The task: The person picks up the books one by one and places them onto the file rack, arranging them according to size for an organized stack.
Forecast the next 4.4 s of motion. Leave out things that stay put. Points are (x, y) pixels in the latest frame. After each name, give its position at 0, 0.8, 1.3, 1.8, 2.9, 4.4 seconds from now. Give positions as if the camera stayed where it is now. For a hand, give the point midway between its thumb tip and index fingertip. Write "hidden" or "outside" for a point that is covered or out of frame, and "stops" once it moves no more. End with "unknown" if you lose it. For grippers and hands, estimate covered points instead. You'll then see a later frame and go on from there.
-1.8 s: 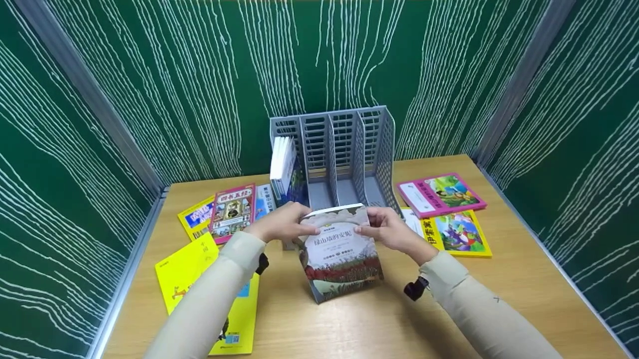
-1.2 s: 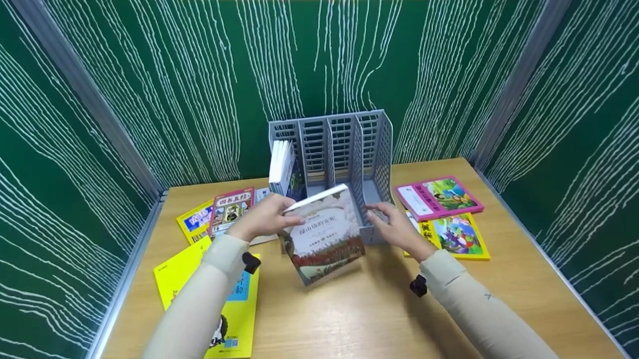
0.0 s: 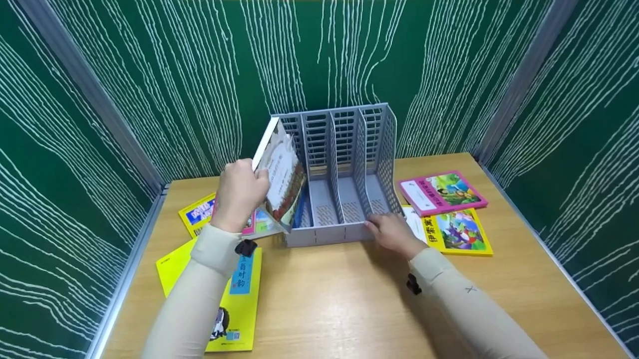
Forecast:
white and brown illustrated book: (281, 177) (293, 157) (300, 156) (299, 161) (297, 163) (297, 178)
left hand: (276, 168) (302, 167) (308, 170) (309, 174) (306, 164) (240, 198)

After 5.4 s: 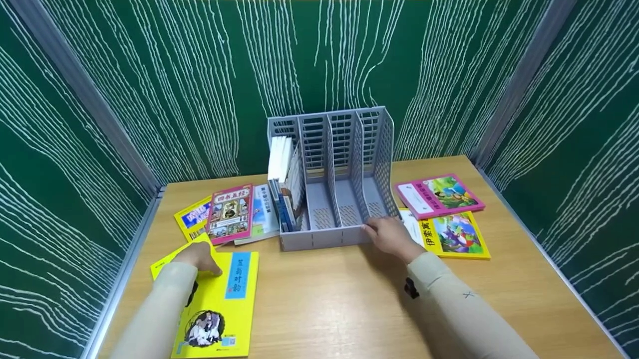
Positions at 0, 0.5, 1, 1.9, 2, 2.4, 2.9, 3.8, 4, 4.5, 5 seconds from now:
yellow book with blue title label: (217, 302) (219, 303) (223, 298) (238, 280) (244, 275) (261, 254) (285, 208) (316, 182) (319, 186) (327, 196) (330, 165)
left hand: (228, 263) (227, 260) (236, 251) (251, 239) (253, 236) (259, 219) (271, 192) (296, 186) (300, 188) (306, 187) (302, 202)
right hand: (377, 225) (376, 225) (378, 227) (377, 227) (377, 227) (375, 222) (366, 197) (330, 205) (331, 203) (339, 200) (354, 180)

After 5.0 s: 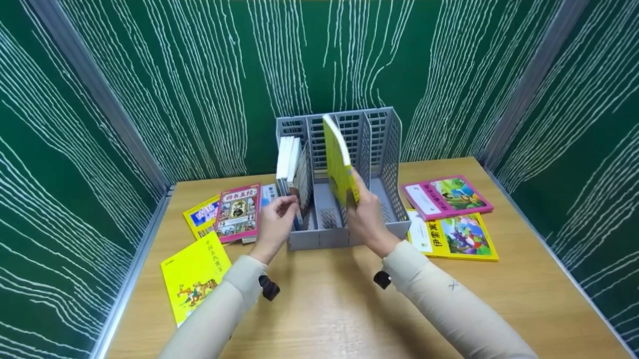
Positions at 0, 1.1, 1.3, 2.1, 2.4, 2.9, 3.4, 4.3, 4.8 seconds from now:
yellow book with blue title label: (338, 165) (329, 169) (318, 172) (307, 181) (310, 181) (318, 177) stops
yellow book with tiger picture: (200, 281) (200, 281) (200, 281) (200, 281) (200, 281) (200, 281) (200, 281) (208, 287) (218, 289)
left hand: (310, 201) (320, 233) (321, 232) (321, 232) (322, 232) (313, 222) (244, 226) (211, 261) (218, 257)
right hand: (362, 180) (348, 187) (339, 189) (326, 204) (326, 199) (336, 202) (372, 209) (380, 223) (380, 224)

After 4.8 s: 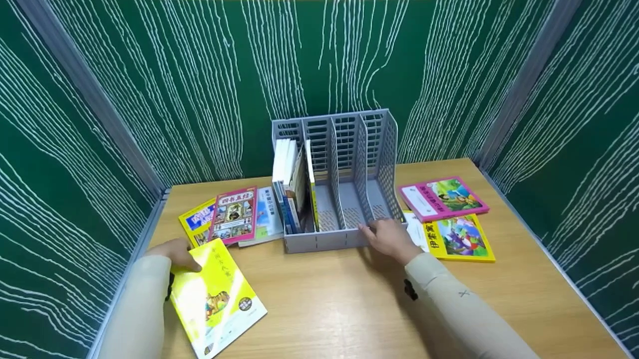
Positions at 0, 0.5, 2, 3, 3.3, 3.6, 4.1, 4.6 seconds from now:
yellow book with tiger picture: (214, 296) (225, 291) (292, 244) (323, 209) (333, 204) (337, 207) (335, 207) (335, 175)
left hand: (214, 262) (231, 254) (282, 226) (302, 205) (309, 203) (314, 205) (314, 197) (308, 204)
right hand: (377, 226) (376, 224) (369, 203) (327, 235) (335, 220) (337, 218) (344, 213) (357, 186)

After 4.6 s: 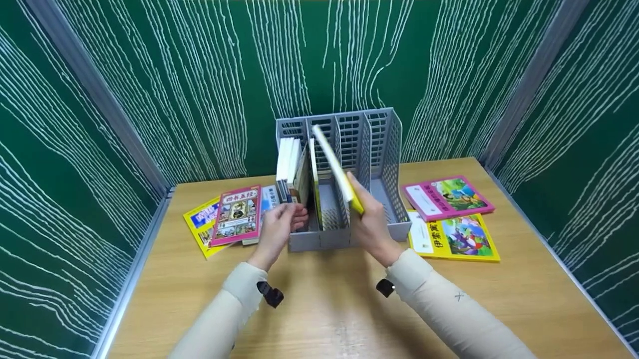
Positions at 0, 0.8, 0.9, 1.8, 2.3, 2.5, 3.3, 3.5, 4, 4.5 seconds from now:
yellow book with tiger picture: (338, 174) (348, 173) (345, 174) (322, 182) stops
left hand: (312, 203) (329, 235) stops
right hand: (361, 185) (358, 187) (356, 188) (331, 196) (328, 196) (329, 196) (370, 186) (397, 181) (435, 195) (437, 214)

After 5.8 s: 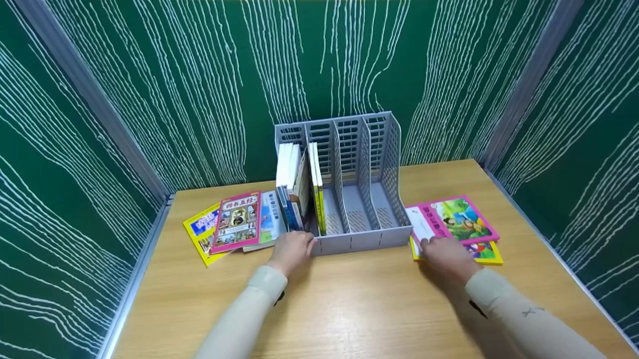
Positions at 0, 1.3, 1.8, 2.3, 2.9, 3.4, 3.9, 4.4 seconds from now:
pink book with cartoon cover: (451, 222) (455, 223) (433, 188) (435, 177) (423, 169) (390, 183) (372, 192) (367, 191)
left hand: (327, 240) (328, 240) (328, 239) (330, 233) (350, 211) (384, 210) (386, 205) (376, 196)
right hand: (440, 255) (442, 230) (453, 191) (460, 166) (462, 161) (434, 179) (417, 190) (405, 189)

